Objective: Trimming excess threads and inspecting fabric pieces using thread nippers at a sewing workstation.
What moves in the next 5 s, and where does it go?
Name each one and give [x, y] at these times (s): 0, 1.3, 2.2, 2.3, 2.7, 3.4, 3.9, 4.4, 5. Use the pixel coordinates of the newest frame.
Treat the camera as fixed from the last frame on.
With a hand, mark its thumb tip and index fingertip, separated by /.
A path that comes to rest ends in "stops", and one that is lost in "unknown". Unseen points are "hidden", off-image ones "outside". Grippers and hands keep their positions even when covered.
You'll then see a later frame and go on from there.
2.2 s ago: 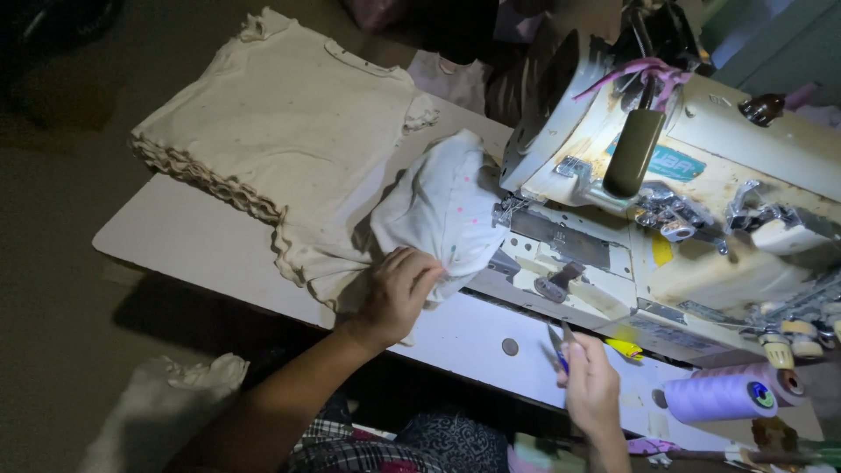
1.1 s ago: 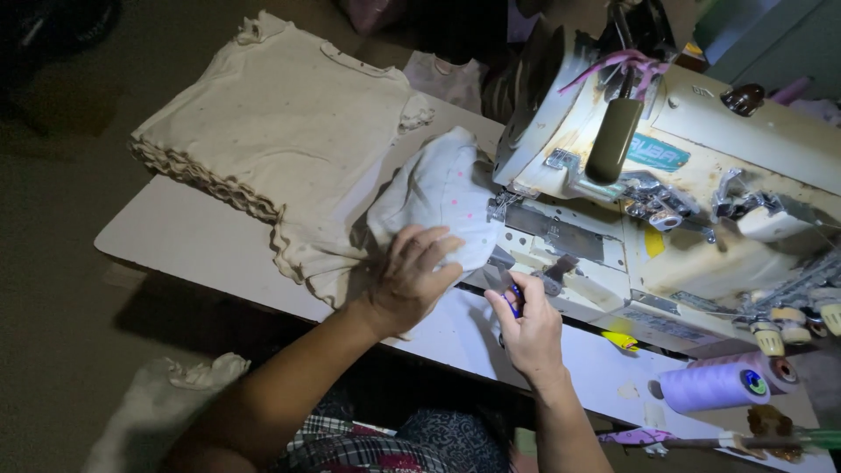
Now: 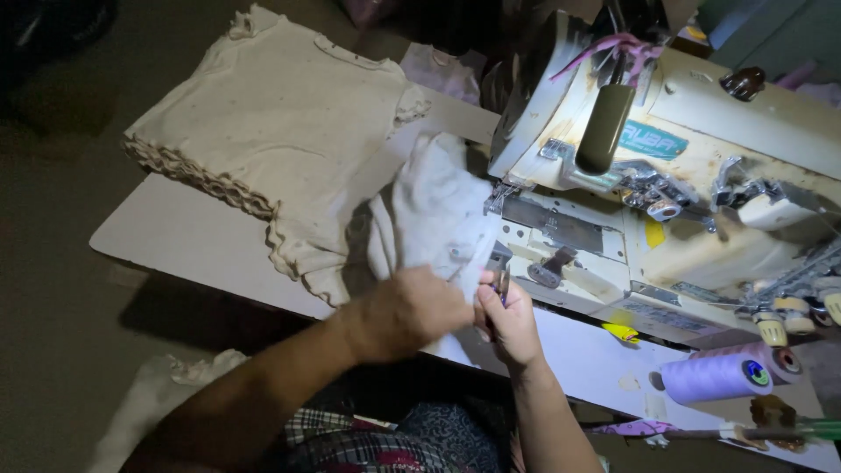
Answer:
blue thread nippers: [503, 285] [477, 295] hidden hidden hidden [507, 330] stops
white dotted baby shirt: [420, 230] [415, 236] [421, 217] [421, 214] [432, 237] [430, 210] [432, 218] [415, 222] [396, 205]
left hand: [466, 300]/[453, 316] [458, 280]/[459, 280] [498, 285]/[487, 276] [477, 260]/[480, 243] [468, 224]/[473, 212] [459, 250]/[448, 237] [464, 243]/[458, 245] [453, 190]/[463, 191] [510, 195]/[528, 148]
right hand: [480, 287]/[471, 280] [467, 303]/[475, 286] [478, 267]/[481, 253] [478, 274]/[482, 266] [476, 268]/[483, 255] [485, 248]/[486, 237] [484, 291]/[496, 279] [477, 241]/[488, 233] [478, 245]/[487, 232]

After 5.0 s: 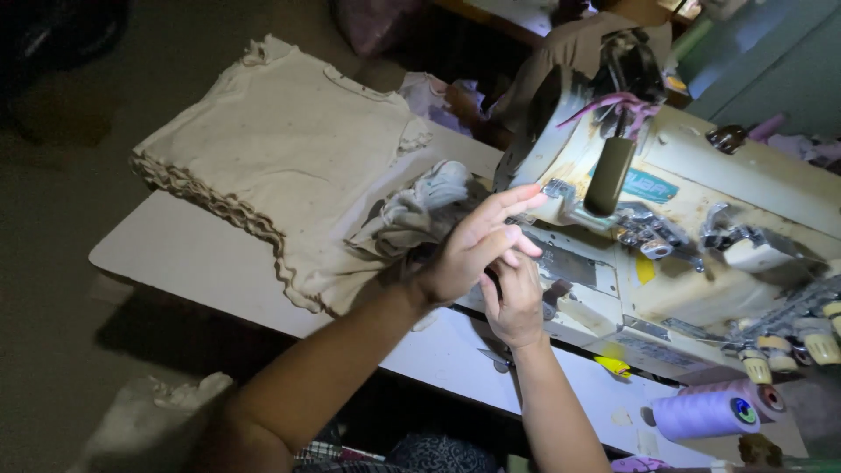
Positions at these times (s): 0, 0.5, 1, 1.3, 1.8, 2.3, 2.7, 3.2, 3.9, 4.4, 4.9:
blue thread nippers: [502, 359] [502, 359] [505, 358] [508, 358] [525, 309] [485, 260] [519, 302] [532, 335] [549, 376] stops
white dotted baby shirt: [401, 230] [420, 229] [404, 237] [412, 230] [405, 238] [406, 242] [382, 257] outside hidden outside outside
left hand: [513, 225]/[530, 182] [499, 248]/[503, 250] [447, 180]/[455, 168] [448, 241]/[465, 231] [480, 256]/[470, 245] [467, 244]/[465, 238] [434, 258]/[434, 251] [447, 347]/[449, 334] outside/[26, 327] outside outside
right hand: [479, 271]/[488, 259] [485, 269]/[489, 264] [492, 296]/[498, 284] [506, 367]/[506, 349] [513, 313]/[517, 297] [486, 270]/[498, 268] [508, 315]/[519, 303] [449, 377]/[447, 309] [492, 331]/[494, 313] [231, 275]/[238, 285] [211, 436]/[201, 433]

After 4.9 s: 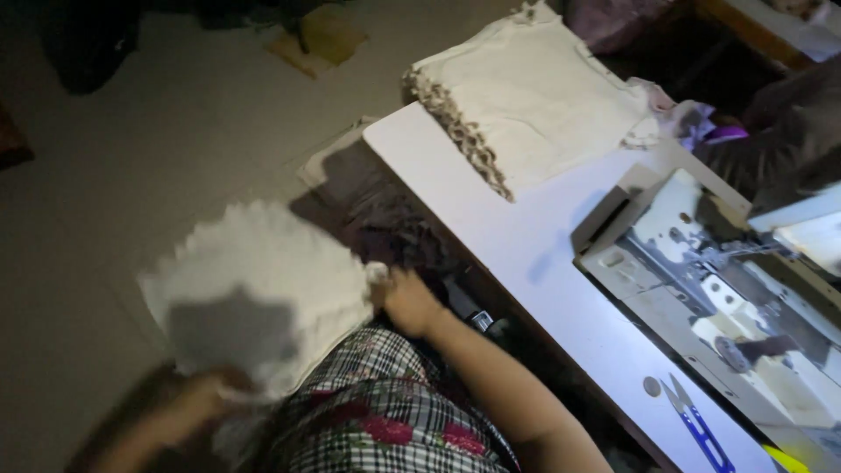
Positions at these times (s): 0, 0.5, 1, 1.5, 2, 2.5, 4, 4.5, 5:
white dotted baby shirt: [256, 300] [353, 259] stops
white dotted baby shirt: [532, 99] [532, 99] [535, 94] [516, 117] [467, 138] [467, 207] [553, 177] [559, 213] [576, 222]
left hand: [229, 392]/[238, 389] [363, 283]/[362, 280] [528, 183]/[520, 181] [445, 88]/[441, 88] [546, 197]/[550, 180] [580, 259]/[574, 253] [687, 30]/[704, 29] [723, 273]/[713, 279] [713, 216]/[718, 218]
right hand: [381, 304]/[374, 299] [496, 305]/[489, 298] [570, 286]/[568, 292] [573, 283]/[568, 288] [579, 281]/[572, 283] [581, 279]/[584, 275] [663, 220]/[667, 178] [648, 326]/[640, 306] [677, 307]/[671, 299]

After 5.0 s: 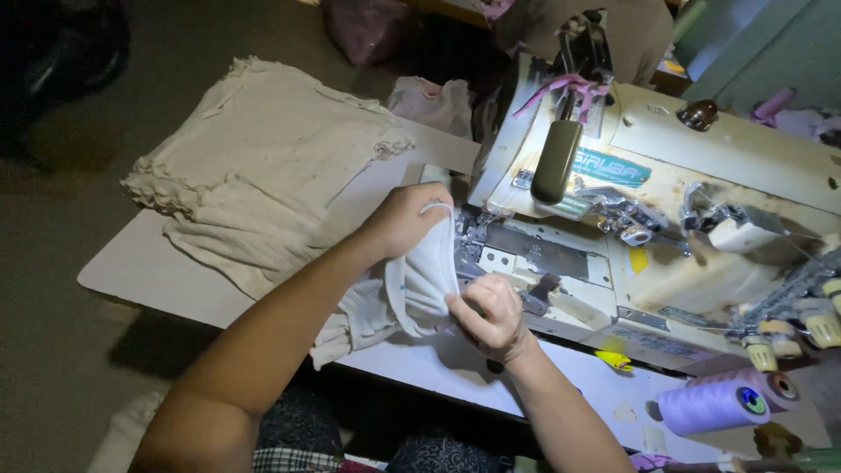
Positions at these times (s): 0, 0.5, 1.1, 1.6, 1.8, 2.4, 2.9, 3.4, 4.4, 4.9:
white dotted baby shirt: [348, 263] [380, 283] [396, 272] [399, 275] [401, 274] [402, 251] [381, 262] [380, 268] [379, 259] [373, 265]
left hand: [444, 208]/[452, 206] [460, 220]/[461, 229] [473, 203]/[463, 205] [471, 203]/[467, 205] [470, 200]/[467, 199] [429, 300]/[401, 284] [454, 348]/[468, 287] [458, 250]/[461, 252] [448, 345]/[460, 289] [454, 262]/[459, 252]
right hand: [451, 305]/[445, 299] [474, 304]/[476, 290] [473, 275]/[479, 269] [462, 298]/[467, 278] [461, 287]/[467, 271] [459, 288]/[463, 275] [467, 321]/[462, 311] [467, 273]/[467, 262] [467, 305]/[461, 296] [460, 273]/[462, 260]

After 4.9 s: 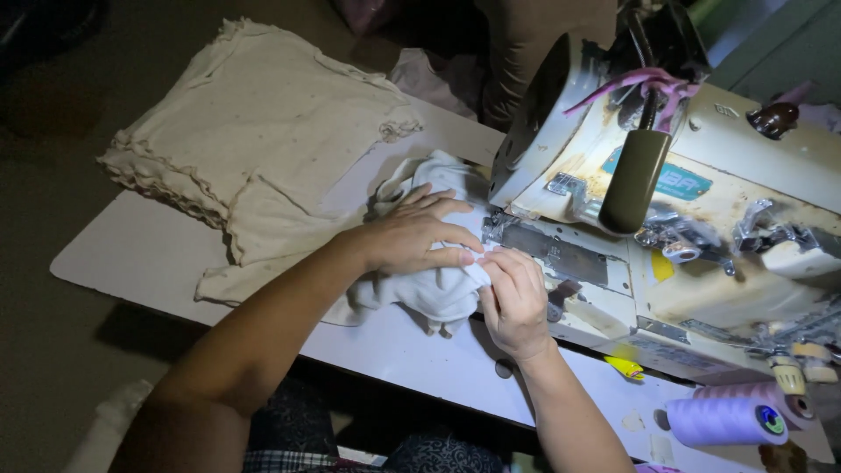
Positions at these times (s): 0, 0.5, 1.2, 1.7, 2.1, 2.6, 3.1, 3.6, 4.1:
white dotted baby shirt: [381, 263] [389, 243] [396, 244] [386, 230] [385, 228] [392, 278] [400, 278] [406, 256] [413, 247]
left hand: [471, 264]/[475, 251] [458, 286]/[450, 287] [450, 266]/[455, 270] [447, 227]/[460, 229] [427, 219]/[446, 209] [486, 324]/[472, 316] [461, 251]/[461, 241] [464, 196]/[464, 190] [438, 259]/[431, 259]
right hand: [478, 277]/[480, 262] [491, 275]/[482, 258] [484, 328]/[480, 301] [483, 276]/[482, 269] [483, 272]/[480, 262] [468, 316]/[464, 309] [476, 314]/[473, 304] [476, 282]/[480, 267] [486, 282]/[482, 271]

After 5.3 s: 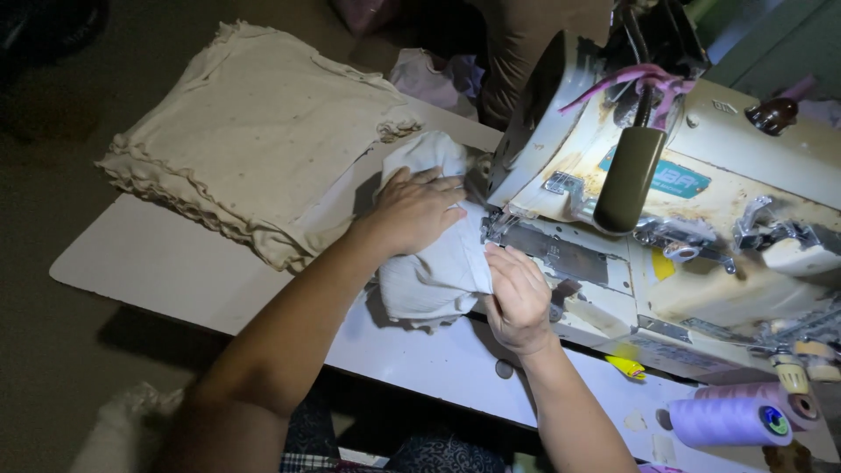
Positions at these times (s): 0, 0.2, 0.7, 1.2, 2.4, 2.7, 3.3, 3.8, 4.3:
blue thread nippers: hidden hidden [546, 375] [536, 376] [405, 303] [421, 307] [522, 322] [506, 320] [509, 331]
white dotted baby shirt: [420, 250] [418, 251] [412, 258] [410, 260] [402, 245] [402, 248] [424, 269] [411, 280] [413, 281]
left hand: [463, 209]/[466, 196] [458, 224]/[462, 211] [377, 270]/[379, 238] [406, 260]/[404, 266] [381, 287]/[379, 285] [391, 304]/[386, 297] [387, 291]/[388, 294] [450, 353]/[450, 348] [464, 293]/[456, 300]
right hand: [473, 282]/[482, 270] [473, 281]/[481, 270] [538, 378]/[537, 357] [539, 387]/[536, 371] [423, 307]/[420, 286] [430, 314]/[429, 295] [499, 314]/[487, 299] [472, 320]/[475, 293] [478, 322]/[493, 290]

